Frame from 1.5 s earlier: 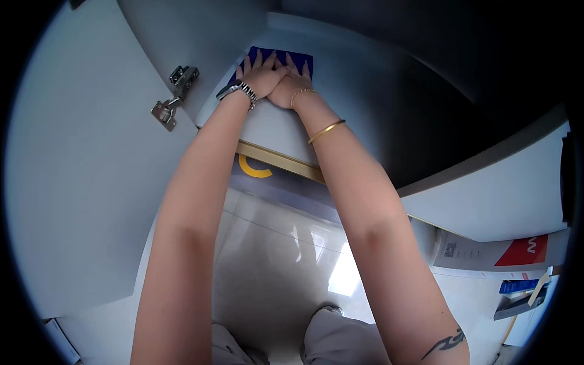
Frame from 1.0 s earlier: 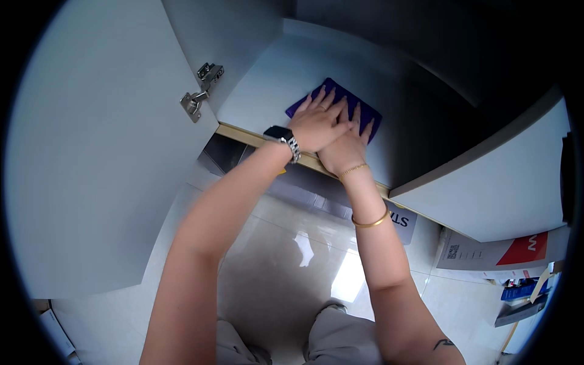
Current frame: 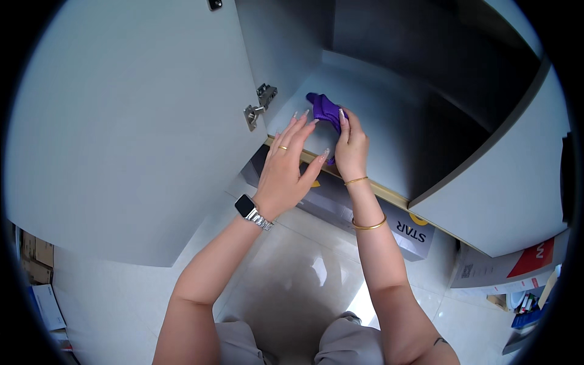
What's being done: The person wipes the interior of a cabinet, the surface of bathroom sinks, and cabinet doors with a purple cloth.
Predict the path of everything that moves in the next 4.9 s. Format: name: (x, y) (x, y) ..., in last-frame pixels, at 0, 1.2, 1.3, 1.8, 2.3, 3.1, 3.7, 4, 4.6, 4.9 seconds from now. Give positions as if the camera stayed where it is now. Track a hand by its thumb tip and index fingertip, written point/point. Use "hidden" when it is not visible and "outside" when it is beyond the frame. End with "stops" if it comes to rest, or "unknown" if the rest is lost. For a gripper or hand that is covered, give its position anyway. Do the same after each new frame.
purple cloth: (329, 115) (281, 125) (307, 142) (310, 151) (327, 158) (349, 144) (314, 113) (325, 95) (390, 100) (412, 116)
grey cabinet door: (502, 182) (502, 182) (502, 182) (544, 208) (530, 314) (529, 298) stops
left hand: (320, 157)/(309, 124) (313, 155)/(296, 128) (306, 148)/(311, 138) (304, 146)/(309, 137) (324, 152)/(330, 144) (333, 133)/(335, 120) (322, 111)/(313, 104) (328, 95)/(325, 86) (400, 105)/(394, 92) (423, 118)/(414, 106)
right hand: (345, 117)/(342, 109) (290, 138)/(286, 116) (313, 161)/(316, 132) (413, 238)/(415, 244) outside/(421, 358) (394, 289)/(401, 254) (314, 115)/(314, 97) (326, 91)/(324, 80) (392, 100)/(388, 85) (412, 118)/(414, 102)

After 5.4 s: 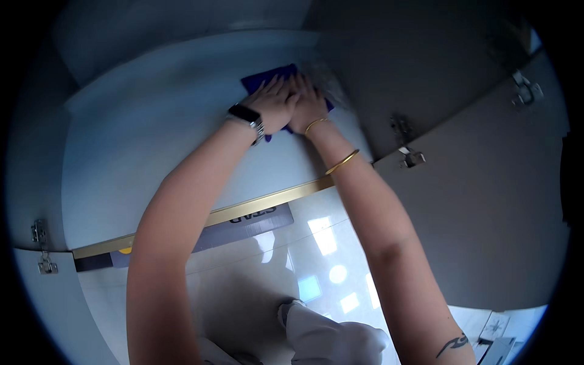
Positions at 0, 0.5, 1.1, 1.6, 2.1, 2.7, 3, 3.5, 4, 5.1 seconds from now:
purple cloth: (285, 95) (146, 185) (307, 148) (297, 168) (339, 151) (213, 197) (208, 205) (309, 181) (326, 173) (81, 248)
left hand: (291, 99)/(292, 88) (143, 199)/(134, 185) (322, 167)/(309, 140) (307, 199)/(302, 168) (369, 158)/(356, 144) (230, 255)/(208, 205) (220, 256)/(215, 227) (310, 221)/(320, 203) (324, 214)/(333, 197) (103, 266)/(90, 259)
right hand: (284, 100)/(291, 75) (141, 199)/(134, 163) (307, 164)/(318, 132) (296, 189)/(318, 160) (340, 167)/(350, 150) (217, 236)/(220, 197) (239, 244)/(227, 223) (323, 207)/(330, 189) (333, 196)/(342, 181) (107, 279)/(100, 263)

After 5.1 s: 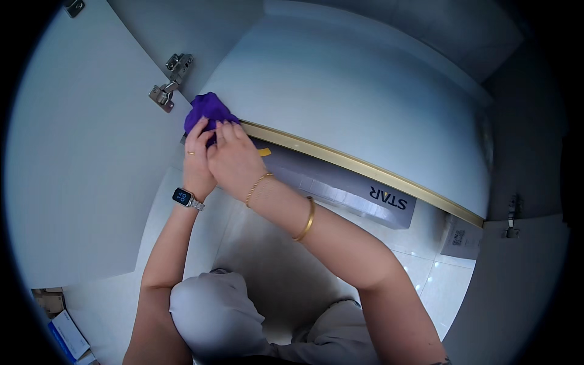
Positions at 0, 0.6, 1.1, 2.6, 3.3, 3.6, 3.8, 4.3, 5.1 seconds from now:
purple cloth: (210, 115) (303, 137) (385, 161) (386, 162) (384, 160) (384, 160) (384, 158) (424, 132) (428, 153)
left hand: (218, 147)/(212, 130) (295, 175)/(308, 157) (388, 196)/(406, 162) (375, 191)/(404, 171) (372, 190)/(400, 170) (372, 190)/(399, 169) (371, 197)/(392, 169) (422, 163)/(424, 148) (418, 186)/(441, 154)
right hand: (217, 160)/(220, 142) (317, 191)/(319, 171) (324, 362)/(311, 351) outside/(315, 362) outside (316, 332)/(302, 302) (358, 181)/(388, 141) (417, 119)/(427, 112) (411, 144)/(434, 132)

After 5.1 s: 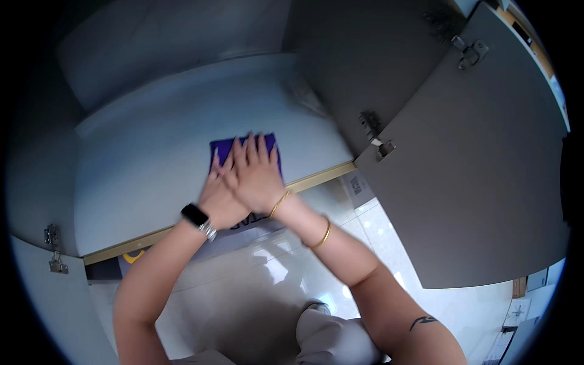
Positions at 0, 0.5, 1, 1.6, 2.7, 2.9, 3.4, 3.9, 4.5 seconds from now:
purple cloth: (245, 162) (209, 179) (166, 186) (124, 190) (151, 156) (202, 128) (256, 106) (187, 108) (101, 182)
left hand: (258, 195)/(258, 153) (224, 215)/(214, 173) unknown
right hand: (223, 170)/(242, 139) (186, 199)/(198, 162) (143, 207)/(149, 174) (108, 208)/(110, 181) (138, 169)/(137, 146) (192, 135)/(193, 113) (252, 106)/(255, 94) (179, 106)/(191, 94) (89, 189)/(94, 168)

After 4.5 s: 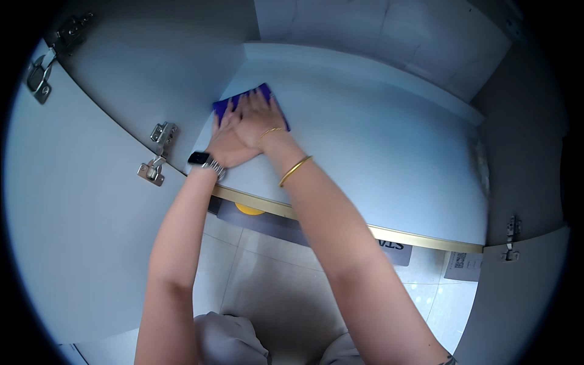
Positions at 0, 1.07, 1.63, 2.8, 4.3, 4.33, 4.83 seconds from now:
purple cloth: (250, 113) (373, 192) (371, 195) (406, 213) hidden hidden hidden
left hand: (271, 145)/(251, 103) (379, 238)/(385, 190) (362, 228)/(377, 198) (389, 239)/(409, 221) unknown
right hand: (233, 112)/(246, 94) (367, 210)/(384, 175) (353, 231)/(381, 190) (385, 247)/(418, 217) unknown

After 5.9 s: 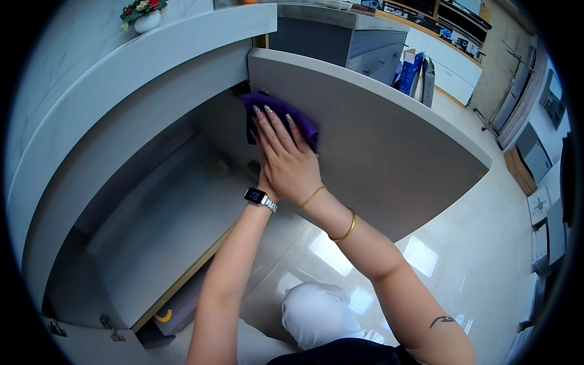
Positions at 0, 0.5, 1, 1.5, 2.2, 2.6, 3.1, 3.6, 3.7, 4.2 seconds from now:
purple cloth: (279, 122) (292, 197) (299, 174) (280, 199) (447, 173) (365, 241) (289, 195) (314, 217) (334, 225) (362, 151)
right hand: (267, 155)/(263, 125) (287, 221)/(284, 200) (287, 205)/(285, 176) (275, 226)/(269, 207) (401, 207)/(430, 179) (342, 269)/(357, 249) (281, 225)/(275, 201) (301, 245)/(300, 224) (315, 252)/(320, 231) (329, 182)/(343, 154)

